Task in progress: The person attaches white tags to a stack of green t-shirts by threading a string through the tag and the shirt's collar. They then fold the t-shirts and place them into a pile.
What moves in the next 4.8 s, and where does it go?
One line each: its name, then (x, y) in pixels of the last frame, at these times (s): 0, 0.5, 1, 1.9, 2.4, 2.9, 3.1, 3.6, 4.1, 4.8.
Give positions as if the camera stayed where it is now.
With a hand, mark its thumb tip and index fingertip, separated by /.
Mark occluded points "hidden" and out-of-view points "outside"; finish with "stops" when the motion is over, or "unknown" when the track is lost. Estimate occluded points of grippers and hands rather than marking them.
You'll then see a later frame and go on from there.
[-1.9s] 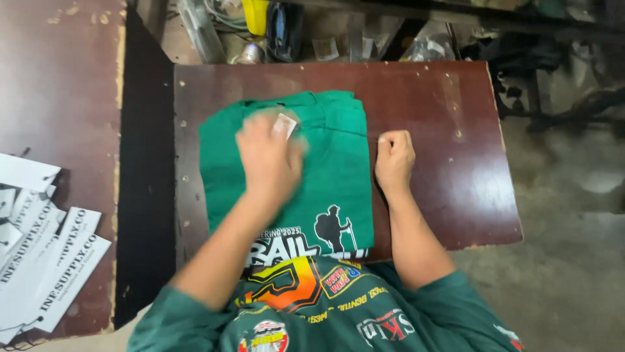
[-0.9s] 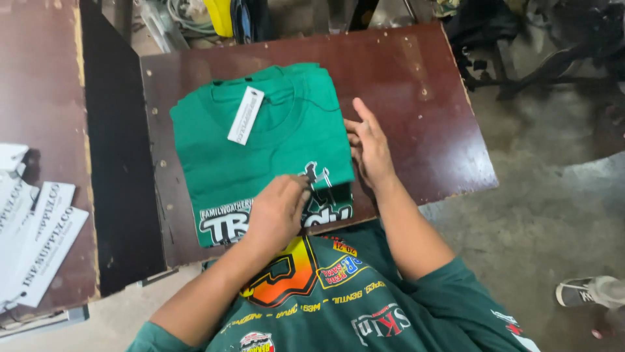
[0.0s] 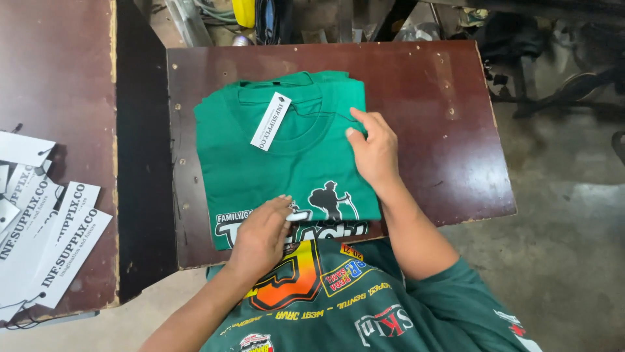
green printed t-shirt: (285, 156) (289, 147) (286, 152) (323, 133) (435, 136) (429, 135) (421, 140) stops
white tag with black string: (270, 121) (269, 121) (269, 121) (304, 104) (430, 101) (418, 101) (408, 109) stops
left hand: (290, 220)/(294, 211) (278, 190)/(282, 184) (288, 216)/(291, 208) (272, 214)/(294, 194) (413, 207)/(422, 178) (306, 145)/(284, 115) (302, 155)/(275, 119) (297, 206)/(282, 170) outside outside
right hand: (351, 131)/(352, 111) (360, 136)/(365, 118) (348, 132)/(358, 103) (381, 110)/(389, 71) (474, 123)/(482, 94) (469, 124)/(476, 95) (463, 119)/(479, 87) (420, 138)/(436, 114) (267, 190)/(260, 168) (267, 191)/(261, 173)

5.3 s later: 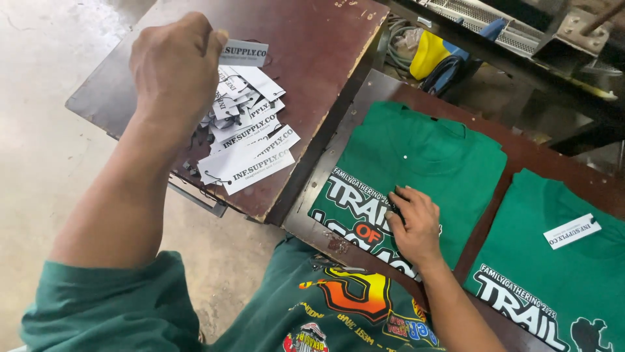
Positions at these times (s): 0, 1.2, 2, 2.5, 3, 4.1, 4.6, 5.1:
white tag with black string: (237, 53) (450, 181) (426, 174) (423, 179) (431, 182) (394, 166) (394, 142) (416, 191)
left hand: (220, 30)/(197, 57) (403, 172)/(409, 185) (383, 184)/(379, 162) (376, 209)/(372, 210) (379, 196)/(382, 191) (423, 209)/(427, 186) (425, 148)/(423, 151) (425, 172)/(419, 173)
right hand: (389, 212)/(392, 195) (417, 218)/(420, 211) (422, 193)/(420, 188) (414, 206)/(415, 199) (387, 207)/(393, 215) (432, 204)/(430, 199) (450, 152)/(454, 140) (434, 165)/(444, 148)

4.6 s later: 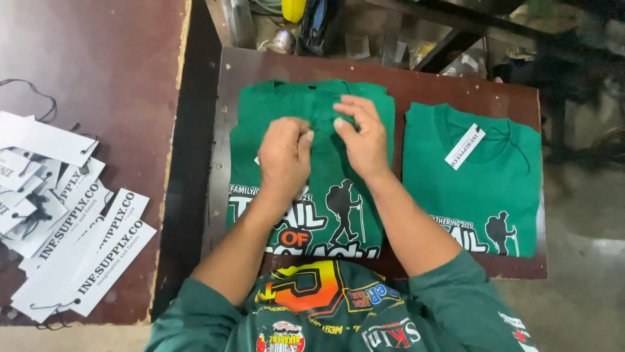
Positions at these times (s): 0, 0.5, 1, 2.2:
white tag with black string: (262, 159) (313, 194) (302, 171) (303, 165)
left hand: (309, 132)/(308, 135) (322, 152)/(316, 156) (307, 105)/(302, 107) (310, 104)/(306, 106)
right hand: (337, 122)/(336, 107) (328, 140)/(332, 116) (326, 106)/(327, 96) (329, 104)/(330, 103)

